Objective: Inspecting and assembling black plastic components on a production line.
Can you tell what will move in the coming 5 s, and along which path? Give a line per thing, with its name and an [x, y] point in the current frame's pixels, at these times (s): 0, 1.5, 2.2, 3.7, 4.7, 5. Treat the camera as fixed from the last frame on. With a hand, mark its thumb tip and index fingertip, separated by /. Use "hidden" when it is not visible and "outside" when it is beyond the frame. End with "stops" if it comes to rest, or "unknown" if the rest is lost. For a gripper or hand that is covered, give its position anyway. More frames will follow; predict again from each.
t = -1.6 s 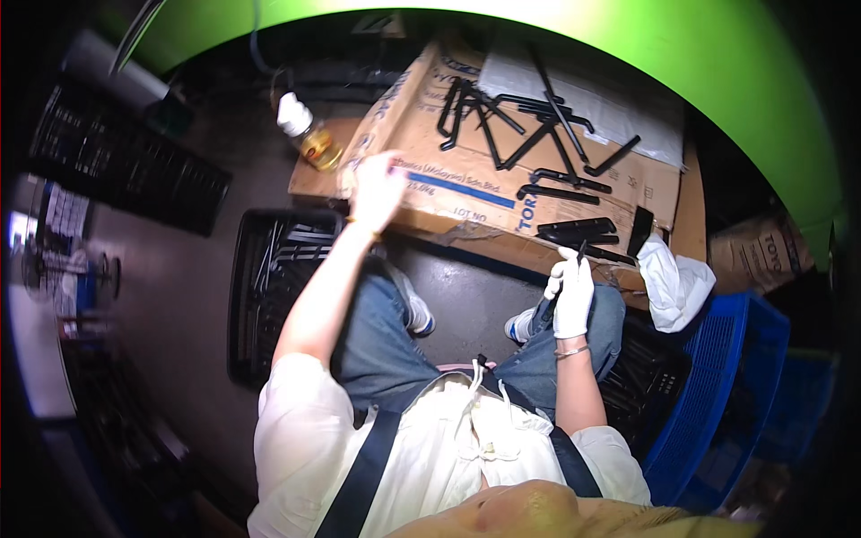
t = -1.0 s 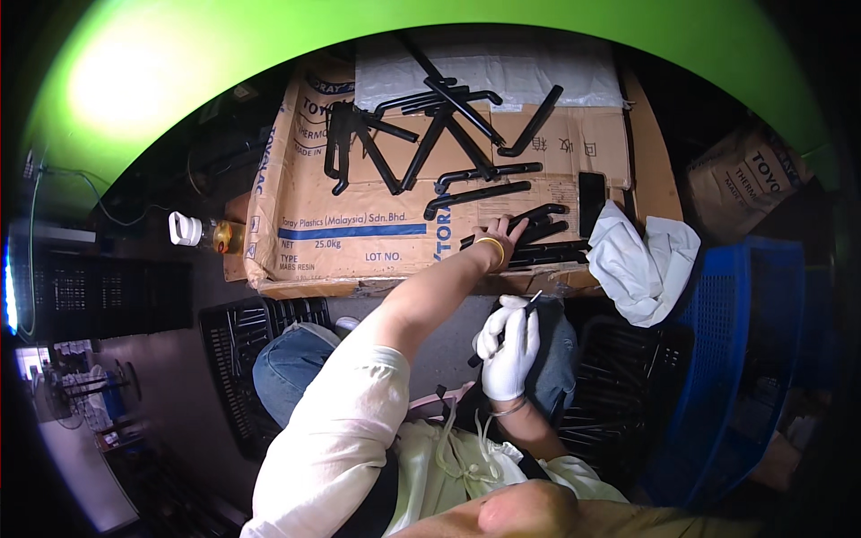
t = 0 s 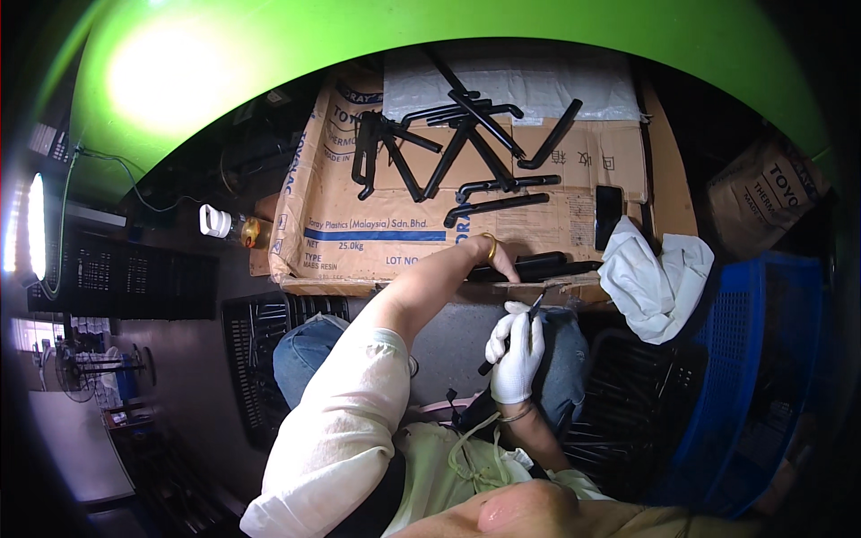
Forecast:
small deburring knife: [527, 317] [506, 307] [505, 307] hidden hidden hidden
bunch of black plastic handles: [525, 266] [317, 210] [348, 229] [373, 213] [346, 235] [334, 238]
black bent plastic handle: [487, 124] [487, 124] [487, 124] [487, 124] [408, 189] [432, 179]
left hand: [515, 289]/[516, 274] [332, 225]/[322, 216] [385, 289]/[397, 275] [373, 185]/[350, 165] [339, 236]/[324, 224] [325, 238]/[320, 237]
right hand: [524, 314]/[509, 307] [502, 298]/[489, 294] [500, 300]/[487, 295] [432, 183]/[439, 175] [425, 204]/[423, 185] [444, 173]/[442, 166]

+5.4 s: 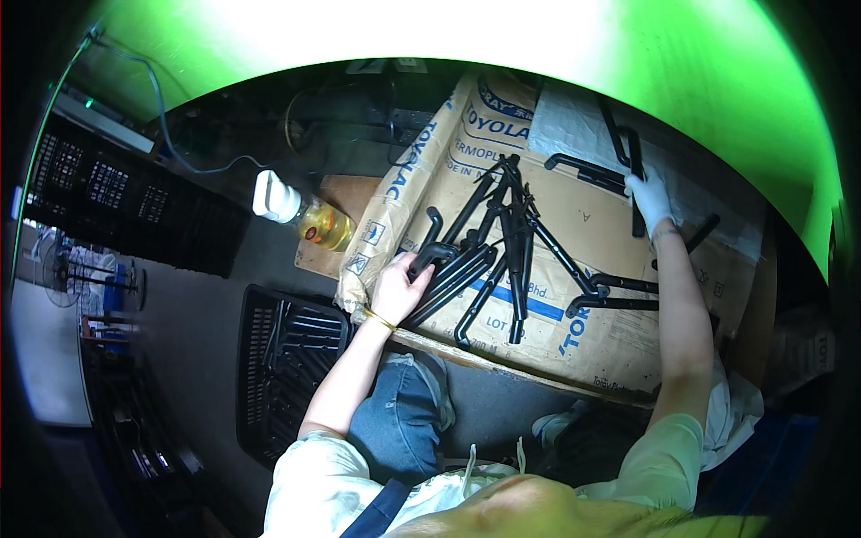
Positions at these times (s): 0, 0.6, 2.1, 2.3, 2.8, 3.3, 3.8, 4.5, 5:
bunch of black plastic handles: [444, 278] [449, 275] [439, 267] [465, 265] [432, 291] stops
small bunch of black plastic handles: [608, 176] [594, 213] [576, 279] [586, 294] [590, 304] stops
thin black plastic sprue: hidden hidden hidden [459, 211] [457, 197] [652, 443] hidden hidden hidden
black bent plastic handle: hidden hidden hidden hidden hidden hidden hidden [509, 396] [516, 432]
left hand: [429, 268]/[422, 264] [424, 262]/[415, 255] [418, 243]/[405, 232] [464, 245]/[439, 220] [446, 226]/[443, 213] [590, 433]/[589, 422] [511, 293]/[512, 283] [394, 427]/[441, 420] [464, 482]/[494, 455]
right hand: [626, 175]/[628, 168] [589, 229]/[599, 213] [581, 293]/[586, 286] [581, 297]/[588, 290] [576, 310]/[573, 302] [691, 441]/[685, 431] [720, 503]/[723, 488] [503, 444]/[511, 428] [539, 449]/[546, 422]

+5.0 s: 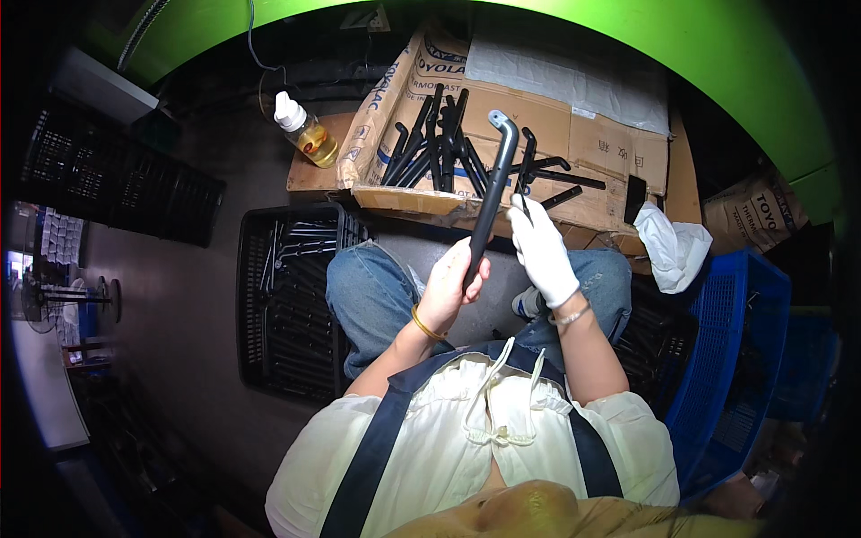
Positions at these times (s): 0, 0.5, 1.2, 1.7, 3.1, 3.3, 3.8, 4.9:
small deburring knife: [525, 210] [493, 282] [484, 283] [479, 284] [491, 296] [485, 292] stops
black bent plastic handle: [492, 196] [476, 206] [477, 202] [470, 209] [508, 231] stops
left hand: [469, 250]/[484, 236] [472, 282]/[469, 242] [471, 280]/[462, 243] [467, 279]/[455, 244] [461, 258]/[498, 264] stops
right hand: [514, 214]/[512, 202] [493, 284]/[496, 285] [483, 291]/[490, 294] [477, 292]/[485, 293] [501, 299]/[501, 297] [493, 298]/[493, 298] stops

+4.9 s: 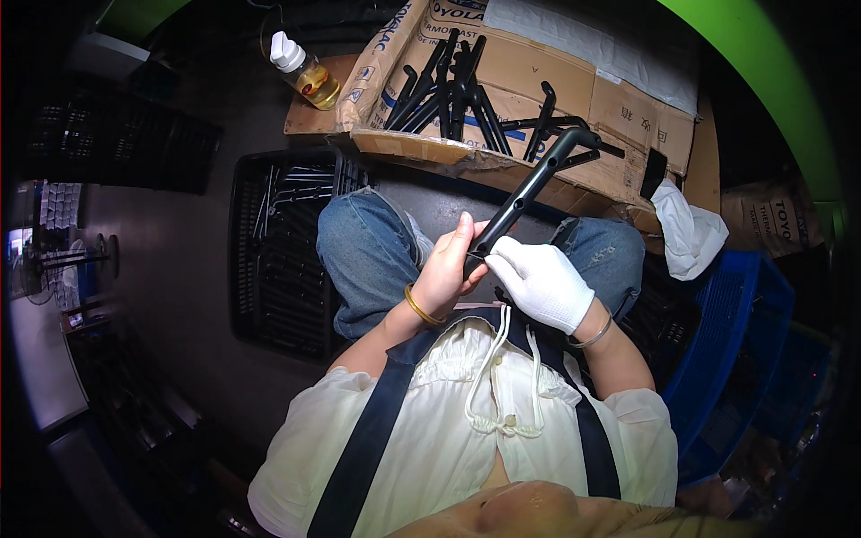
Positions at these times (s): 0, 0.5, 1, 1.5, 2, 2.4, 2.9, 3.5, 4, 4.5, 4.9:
small deburring knife: [486, 257] [487, 256] [613, 190] [499, 208] [494, 237] [495, 236] [511, 208] [467, 229] [478, 229] [454, 243] [456, 239]
black bent plastic handle: [525, 194] [524, 198] [530, 201] [456, 238] [472, 232] [474, 232] [454, 222] [461, 221] [453, 220] [447, 220] [440, 222]
left hand: [463, 212]/[510, 228] [463, 213]/[506, 227] [492, 250]/[520, 247] [474, 228]/[477, 214] [474, 226]/[486, 233] [481, 232]/[487, 235] [455, 202]/[466, 203] [455, 228]/[452, 233] [438, 229]/[446, 223] [449, 246]/[437, 226] [451, 238]/[435, 226]
right hand: [495, 264]/[496, 260] [496, 263]/[502, 262] [598, 180]/[595, 166] [494, 228]/[488, 214] [497, 244]/[499, 239] [503, 245]/[505, 245] [517, 220]/[508, 221] [472, 247]/[467, 240] [490, 238]/[481, 235] [467, 261]/[464, 254] [464, 259]/[462, 255]

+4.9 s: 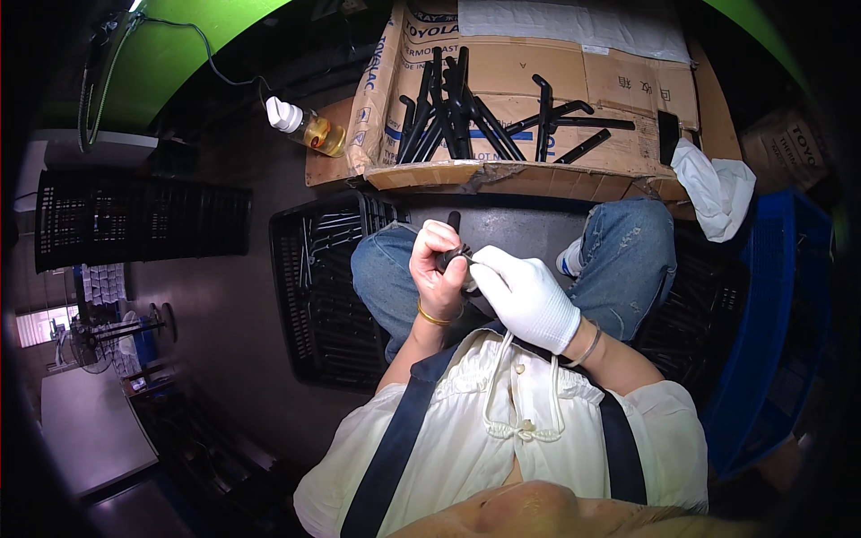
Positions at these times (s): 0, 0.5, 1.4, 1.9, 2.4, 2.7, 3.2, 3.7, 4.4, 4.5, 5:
small deburring knife: [472, 261] [478, 244] [498, 249] [537, 222] hidden hidden hidden hidden hidden hidden hidden
black bent plastic handle: [453, 247] [459, 257] [448, 265] [467, 266] [470, 262] [506, 223] hidden hidden hidden hidden hidden
black bent plastic handle: hidden hidden hidden hidden hidden hidden hidden [437, 104] [503, 170] [524, 189] [540, 186]
left hand: [465, 262]/[451, 252] [450, 262]/[460, 252] [465, 274]/[455, 259] [413, 250]/[438, 254] [395, 202]/[428, 197] [457, 197]/[491, 185] [472, 142]/[458, 125] [398, 108]/[391, 110] [477, 202]/[506, 210] [494, 222]/[526, 230] [517, 273]/[526, 237]
right hand: [483, 278]/[481, 275] [457, 260]/[467, 254] [479, 266]/[484, 254] [522, 223]/[529, 235] [502, 313]/[507, 296] [539, 287]/[540, 285] [698, 364]/[684, 361] [640, 370]/[629, 378] [701, 294]/[695, 287] [675, 253]/[666, 246] [528, 213]/[536, 221]

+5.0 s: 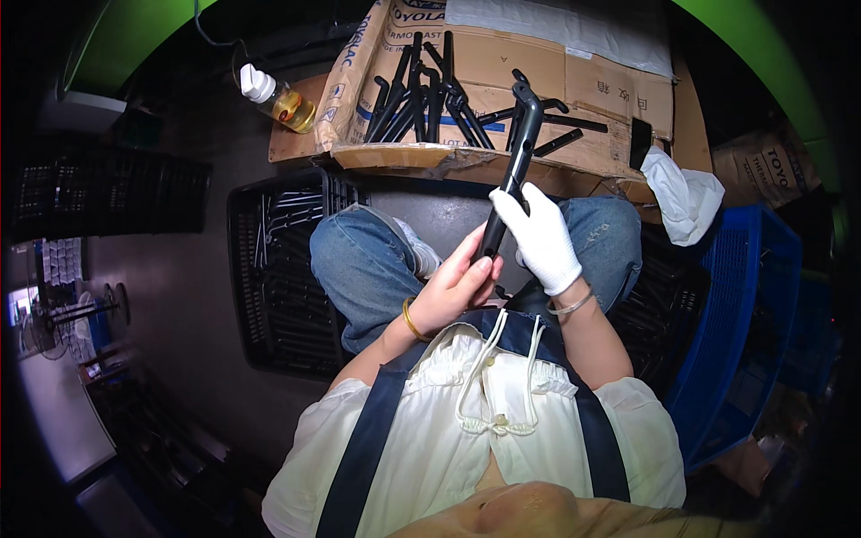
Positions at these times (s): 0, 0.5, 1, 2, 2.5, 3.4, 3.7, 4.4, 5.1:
small deburring knife: hidden [480, 254] [475, 255] [464, 254] [455, 256] [451, 256] [450, 254] [484, 234] [503, 225]
black bent plastic handle: [515, 172] [520, 198] [518, 194] [452, 168] [428, 168] [429, 169] [426, 169] [430, 170] [487, 160]
left hand: [487, 257]/[496, 223] [450, 224]/[488, 216] [446, 223]/[483, 215] [433, 229]/[451, 198] [426, 238]/[439, 206] [424, 241]/[436, 211] [423, 241]/[434, 209] [430, 234]/[443, 210] [467, 245]/[455, 210]
right hand: [501, 198]/[507, 207] [492, 263]/[494, 264] [486, 265]/[489, 265] [465, 268]/[475, 266] [455, 265]/[469, 267] [449, 268]/[459, 270] [449, 266]/[457, 267] [480, 242]/[478, 254] [478, 223]/[488, 205]

